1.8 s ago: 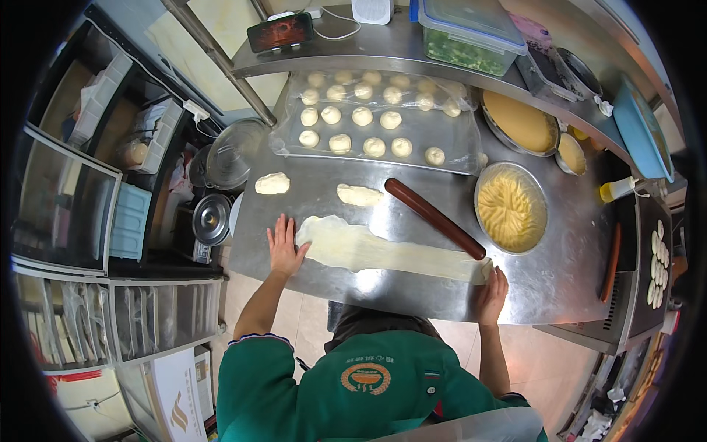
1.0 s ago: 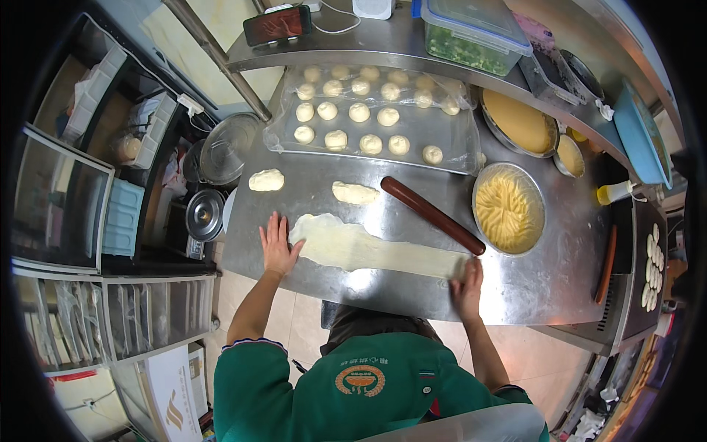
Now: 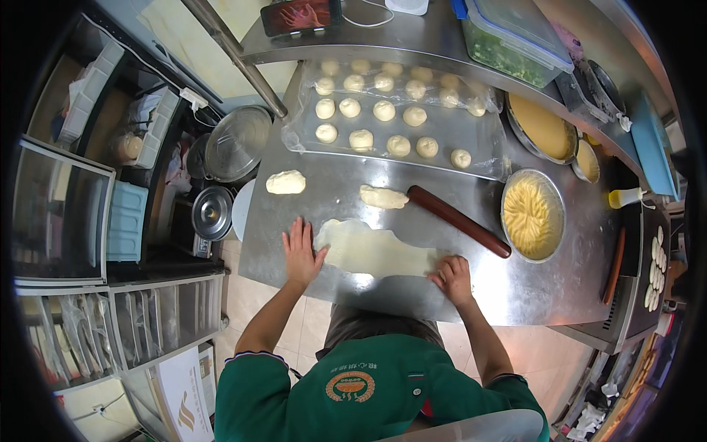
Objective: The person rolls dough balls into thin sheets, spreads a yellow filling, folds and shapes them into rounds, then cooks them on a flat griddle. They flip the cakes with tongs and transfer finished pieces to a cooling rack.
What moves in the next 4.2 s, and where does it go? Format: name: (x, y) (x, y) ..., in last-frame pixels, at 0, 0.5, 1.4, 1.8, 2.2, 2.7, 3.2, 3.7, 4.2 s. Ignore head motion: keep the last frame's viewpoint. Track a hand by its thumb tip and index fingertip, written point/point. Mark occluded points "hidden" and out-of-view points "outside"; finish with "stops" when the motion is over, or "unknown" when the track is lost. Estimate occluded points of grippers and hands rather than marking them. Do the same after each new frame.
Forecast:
pale dough piece: (376, 251) (367, 250) (351, 244) (346, 244) (345, 241) (341, 242) (321, 239) (303, 262) (343, 231)
left hand: (325, 248)/(306, 224) (328, 249)/(313, 225) (339, 259)/(339, 224) (334, 263)/(331, 228) unknown
right hand: (430, 277)/(438, 266) (410, 267)/(428, 249) (362, 253)/(365, 242) (353, 254)/(355, 243) (350, 245)/(354, 231) (344, 246)/(346, 230) (326, 254)/(322, 231) (376, 257)/(377, 251) (362, 241)/(363, 229)

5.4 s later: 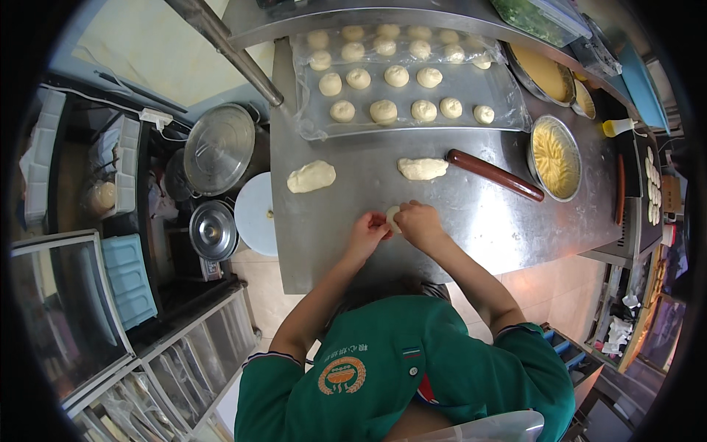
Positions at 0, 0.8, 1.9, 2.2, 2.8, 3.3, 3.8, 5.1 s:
pale dough piece: (394, 219) (397, 214) (397, 216) (394, 215) (416, 221) (463, 69) (459, 75) (459, 75)
pale dough piece: (423, 169) (423, 169) (423, 169) (423, 169) (423, 169) (423, 169) (420, 165) (450, 222)
dark wooden rolling pin: (496, 175) (496, 175) (496, 175) (496, 175) (496, 175) (496, 175) (496, 196) (461, 135)
left hand: (388, 225)/(385, 219) (395, 217)/(389, 211) (391, 209)/(392, 202) (396, 208)/(392, 191) (380, 236)/(364, 201) (374, 241)/(358, 210) (435, 175)/(431, 157) (438, 231)/(443, 210)
right hand: (402, 226)/(402, 224) (399, 225)/(400, 220) (421, 217)/(415, 213) (421, 224)/(413, 219) (405, 231)/(408, 214) (451, 71)/(454, 65) (495, 212)/(506, 191) (462, 230)/(455, 213)

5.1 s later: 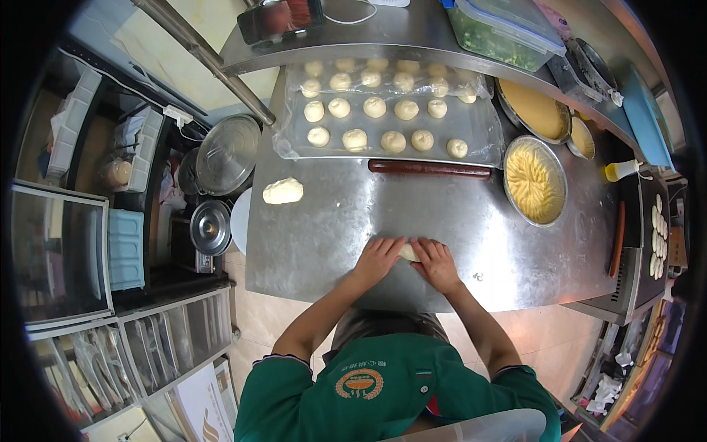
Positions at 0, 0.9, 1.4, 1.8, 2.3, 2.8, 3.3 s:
pale dough piece: (407, 252) (414, 255) (416, 245) (372, 242) (388, 247) (390, 244) (406, 246)
left hand: (397, 261)/(403, 240) (410, 282)/(410, 252) (384, 250)/(383, 232) (328, 246)/(330, 227) (361, 281)/(360, 241) unknown
right hand: (423, 263)/(416, 245) (411, 277)/(419, 247) (444, 247)/(454, 224) (402, 253)/(405, 241) (448, 256)/(445, 249) (464, 257)/(465, 249) (469, 252)/(472, 248)

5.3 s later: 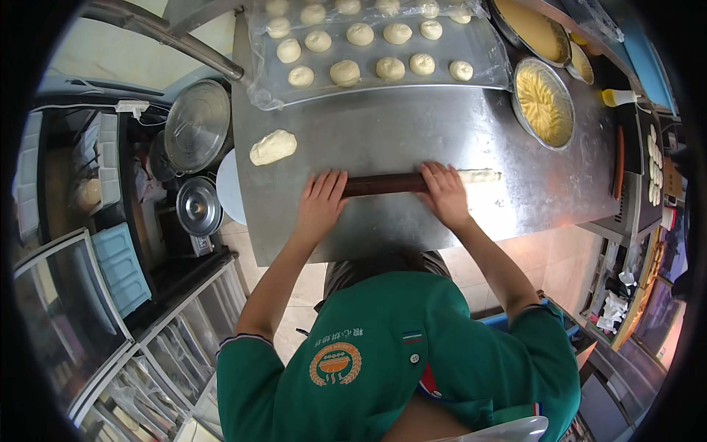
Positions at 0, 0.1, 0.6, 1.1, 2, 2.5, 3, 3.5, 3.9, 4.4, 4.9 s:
dark wooden rolling pin: (384, 183) (379, 183) (376, 169) (371, 184) (437, 191) (458, 167) (465, 156) (466, 216) (432, 215) (402, 170) (376, 196)
left hand: (344, 205)/(345, 180) (349, 192)/(342, 163) (345, 148)/(337, 123) (347, 164)/(331, 132) (392, 210)/(397, 186) (428, 154)/(424, 128) (436, 172)/(442, 143) (430, 227)/(436, 202) (398, 227)/(397, 200) (365, 136)/(346, 104) (341, 194)/(323, 166)
right hand: (426, 198)/(430, 172) (405, 188)/(418, 154) (405, 152)/(416, 121) (397, 167)/(405, 133) (469, 195)/(464, 176) (473, 163)/(479, 134) (481, 167)/(481, 140) (480, 221)/(483, 196) (446, 220)/(436, 198) (397, 184)/(391, 159) (381, 203)/(363, 182)

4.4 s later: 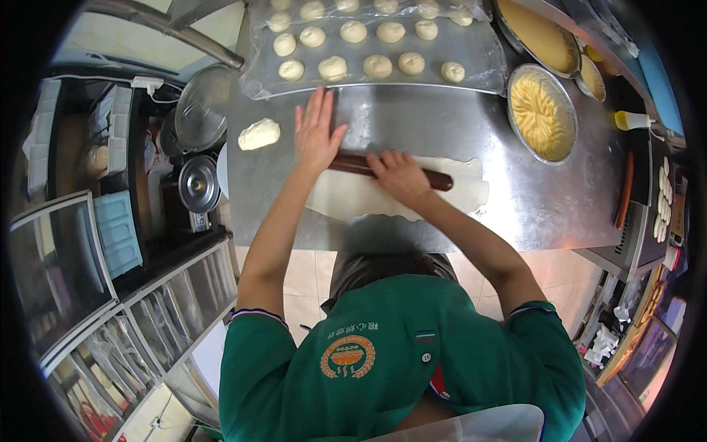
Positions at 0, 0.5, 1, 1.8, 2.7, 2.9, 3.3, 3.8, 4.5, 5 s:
pale dough piece: (381, 197) (381, 197) (404, 187) (425, 175) (413, 180) stops
dark wooden rolling pin: (379, 168) (351, 190) (362, 113) stops
left hand: (345, 131)/(329, 98) (319, 186)/(304, 157) (393, 164)/(388, 126) (500, 204)/(505, 170) (331, 199)/(306, 167) (321, 202)/(299, 172) (310, 206)/(295, 179) (370, 219)/(351, 179) (336, 195)/(320, 164) (334, 194)/(319, 164)
right hand: (375, 182)/(370, 155) (356, 198)/(340, 176) (480, 191)/(491, 185) (573, 191)/(574, 186) (519, 145)/(525, 142) (492, 139)/(496, 129) (340, 221)/(340, 174) (491, 129)/(509, 115) (460, 203)/(456, 180) (446, 200)/(451, 179)

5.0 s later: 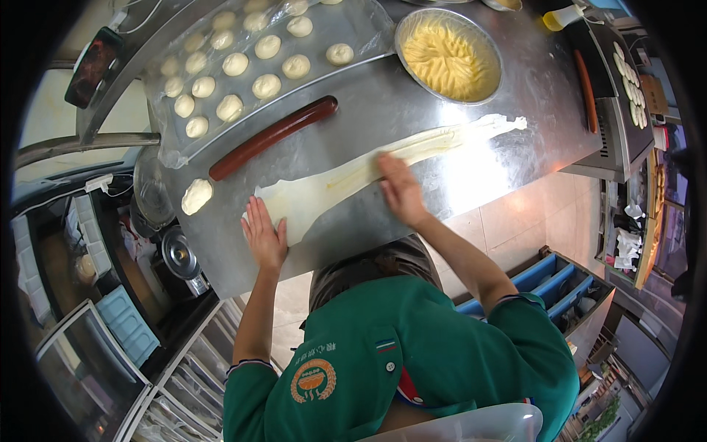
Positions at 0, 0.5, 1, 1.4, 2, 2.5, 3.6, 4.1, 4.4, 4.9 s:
pale dough piece: (362, 171) (362, 171) (362, 171) (362, 171) (362, 171) (362, 171) (349, 176) (354, 172) (347, 177) (342, 179)
left hand: (283, 221)/(257, 200) (331, 220)/(316, 185) (292, 230)/(267, 202) (287, 231)/(265, 201) (280, 249)/(246, 223) (315, 241)/(297, 206) (426, 180)/(420, 138) (272, 221)/(241, 206) (261, 226)/(228, 215) unknown
right hand: (389, 181)/(385, 160) (425, 145)/(442, 117) (325, 233)/(318, 200) (415, 111)/(435, 87) (299, 230)/(293, 185) (468, 124)/(500, 116) (497, 133)/(495, 119) (489, 133)/(483, 125) (478, 141)/(475, 124) (464, 139)/(461, 126)

